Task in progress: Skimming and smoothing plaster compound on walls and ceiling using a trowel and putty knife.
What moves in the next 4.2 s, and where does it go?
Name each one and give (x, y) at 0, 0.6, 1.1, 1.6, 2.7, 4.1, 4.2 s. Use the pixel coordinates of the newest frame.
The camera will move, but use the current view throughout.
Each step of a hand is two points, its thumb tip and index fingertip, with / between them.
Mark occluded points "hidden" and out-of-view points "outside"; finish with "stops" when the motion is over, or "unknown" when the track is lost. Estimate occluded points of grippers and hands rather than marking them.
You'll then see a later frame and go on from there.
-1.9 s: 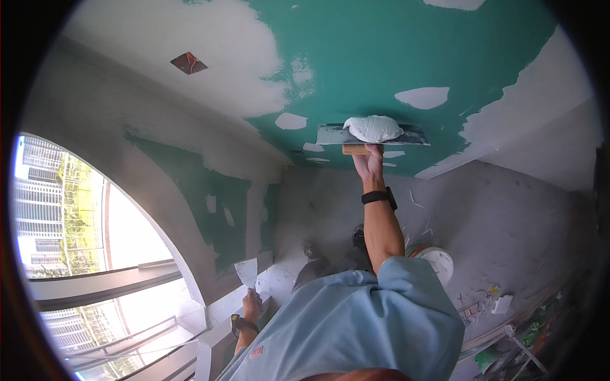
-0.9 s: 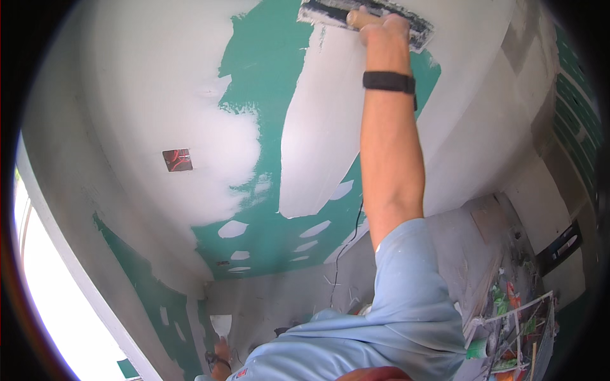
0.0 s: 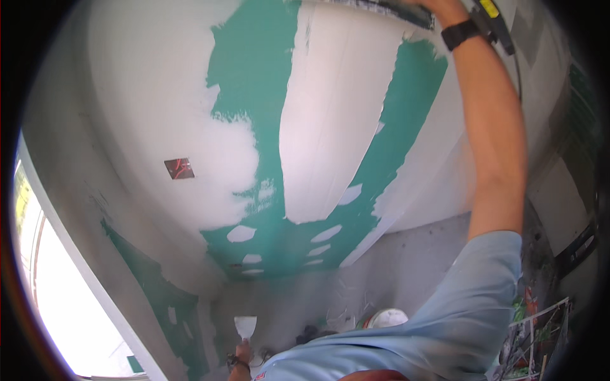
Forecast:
rectangular steel trowel with wooden handle: (396, 10) (312, 238) (335, 261) (343, 231) (464, 59) (346, 245) (344, 236)
putty knife: (245, 328) (218, 354) (234, 351) (251, 350) (266, 330) (268, 370) (264, 373)
left hand: (247, 337)/(251, 346) (217, 365)/(223, 377) (232, 362)/(238, 374) (254, 363)/(263, 372) (268, 341)/(276, 350) (272, 380)/outside outside
right hand: outside (313, 245)/(314, 243) (340, 270)/(336, 264) (342, 237)/(342, 232) (481, 53)/(477, 52) (347, 252)/(347, 249) (348, 243)/(348, 240)

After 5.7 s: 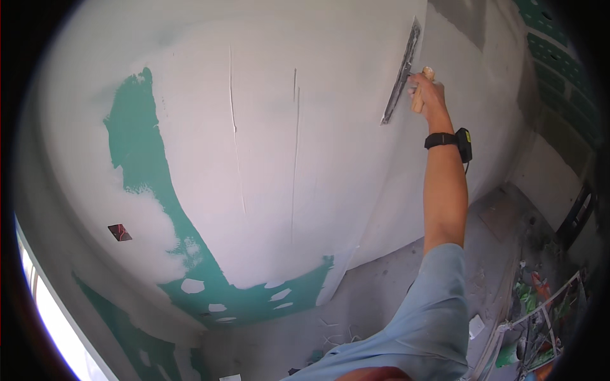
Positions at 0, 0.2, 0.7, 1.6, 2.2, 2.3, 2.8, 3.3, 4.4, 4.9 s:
rectangular steel trowel with wooden handle: (402, 72) (369, 56) (114, 98) (227, 111) (267, 290) (259, 303) (301, 246) (275, 294) outside (299, 158)
putty knife: (230, 378) (228, 373) (221, 358) (231, 378) outside outside (227, 324) (241, 319) (215, 302) (206, 299)
left hand: outside outside (223, 372)/(234, 378) outside outside outside (221, 348)/(235, 356) (226, 346)/(236, 347) (212, 325)/(229, 334) (204, 318)/(218, 329)
right hand: (416, 75)/(417, 77) (375, 55)/(378, 58) (107, 85)/(117, 79) (241, 91)/(247, 89) (267, 298)/(267, 294) (269, 300)/(268, 297) (304, 243)/(284, 228) (280, 308)/(266, 294) outside (323, 156)/(321, 149)

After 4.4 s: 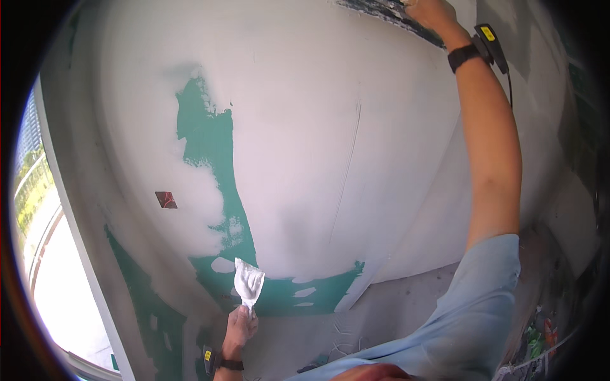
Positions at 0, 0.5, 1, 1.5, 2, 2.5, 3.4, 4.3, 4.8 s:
rectangular steel trowel with wooden handle: (393, 14) (350, 161) (322, 285) (282, 295) (250, 311) (270, 297) (253, 208) (248, 0) (207, 123)
putty knife: (248, 284) (238, 280) (208, 302) (237, 295) (208, 302) (195, 348) (194, 330) (207, 308) (212, 305)
left hand: (241, 304)/(253, 317) (233, 297)/(244, 310) (214, 317)/(224, 331) (231, 318)/(233, 311) (188, 319)/(189, 303) (193, 365)/(193, 365) (187, 347)/(188, 344) (201, 327)/(204, 326) (204, 322)/(208, 324)
right hand: (414, 9)/(415, 4) (372, 162)/(371, 156) (321, 290)/(322, 288) (285, 291)/(275, 285) (234, 317)/(228, 302) (275, 295)/(266, 289) (251, 214)/(260, 206) outside (213, 108)/(214, 106)

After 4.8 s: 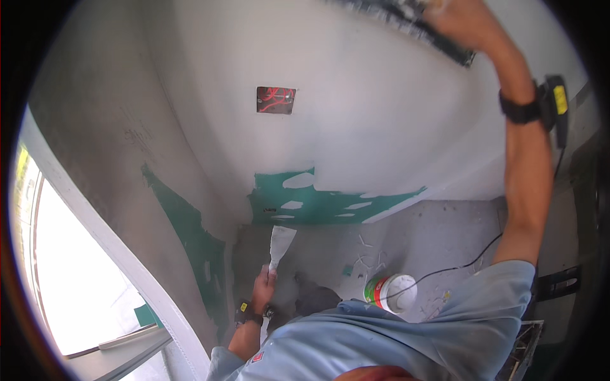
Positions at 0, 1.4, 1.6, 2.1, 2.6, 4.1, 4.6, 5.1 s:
rectangular steel trowel with wooden handle: (405, 21) (461, 238) (391, 249) (383, 242) hidden (477, 220) (493, 192) (558, 76)
putty knife: (279, 246) (340, 257) (357, 254) (325, 223) (311, 214) (373, 230) (414, 238) (355, 195)
left hand: (274, 271)/(274, 270) (315, 283)/(319, 291) (327, 288)/(331, 287) (313, 259)/(319, 267) (305, 246)/(314, 253) (350, 255)/(345, 263) (389, 261)/(383, 265) (353, 225)/(357, 233)
right hand: (435, 13)/(440, 13) (467, 229)/(468, 211) (394, 250)/(391, 235) (404, 229)/(401, 225) unknown

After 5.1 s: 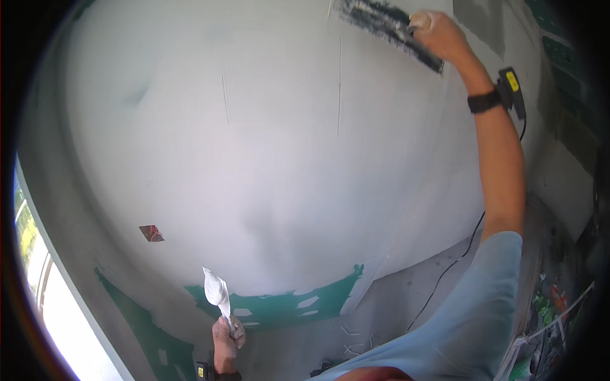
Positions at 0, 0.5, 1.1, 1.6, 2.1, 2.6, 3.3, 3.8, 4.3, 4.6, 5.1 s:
rectangular steel trowel with wooden handle: (391, 29) (356, 201) (327, 293) (346, 223) (304, 39) outside (350, 79) (461, 36) (198, 15) (206, 202) (279, 39)
putty knife: (217, 292) (212, 288) (220, 319) (286, 300) (209, 310) (193, 315) (195, 326) (189, 304) (189, 318) (200, 323) (201, 323)
left hand: (217, 317)/(235, 326) (221, 308)/(235, 317) (228, 339)/(243, 350) (265, 325)/(275, 333) (203, 336)/(222, 340) (193, 340)/(212, 346) (195, 353)/(216, 361) (194, 334)/(208, 337) (197, 345)/(214, 348) (204, 347)/(221, 352) (207, 347)/(227, 351)
right hand: (418, 35)/(416, 29) (395, 48)/(400, 47) (329, 297)/(331, 295) (322, 266)/(315, 259) (346, 36)/(344, 26) outside (366, 92)/(366, 88) (466, 34)/(464, 35) outside (211, 183)/(207, 180) (280, 29)/(283, 28)

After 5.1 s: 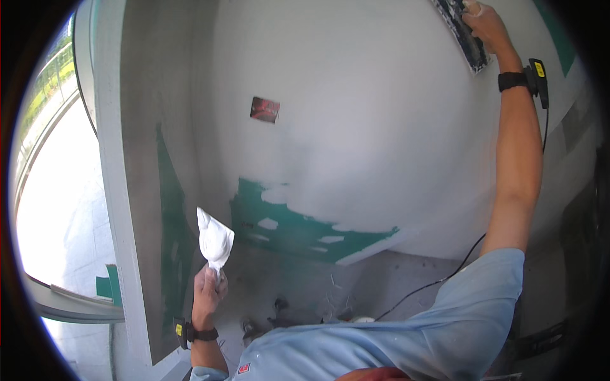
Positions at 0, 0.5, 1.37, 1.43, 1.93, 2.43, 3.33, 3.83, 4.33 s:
rectangular steel trowel with wooden handle: (459, 27) (317, 218) (370, 328) (378, 334) outside outside outside (415, 338) (399, 322)
putty knife: (214, 242) (194, 260) (361, 284) (360, 281) (361, 311) (357, 335) (385, 339) (425, 337) (362, 286)
left hand: (206, 269)/(221, 279) (195, 281)/(210, 293) (346, 297)/(341, 306) (345, 291)/(338, 298) (355, 309)/(346, 304) (356, 329)/(355, 327) (383, 326)/(378, 325) (414, 322)/(431, 317) (335, 279)/(354, 270)
right hand: (466, 19)/(469, 20) (319, 222)/(322, 222) (382, 334)/(381, 328) (385, 340)/(386, 337) outside outside outside (425, 339)/(420, 325) (406, 316)/(396, 304)

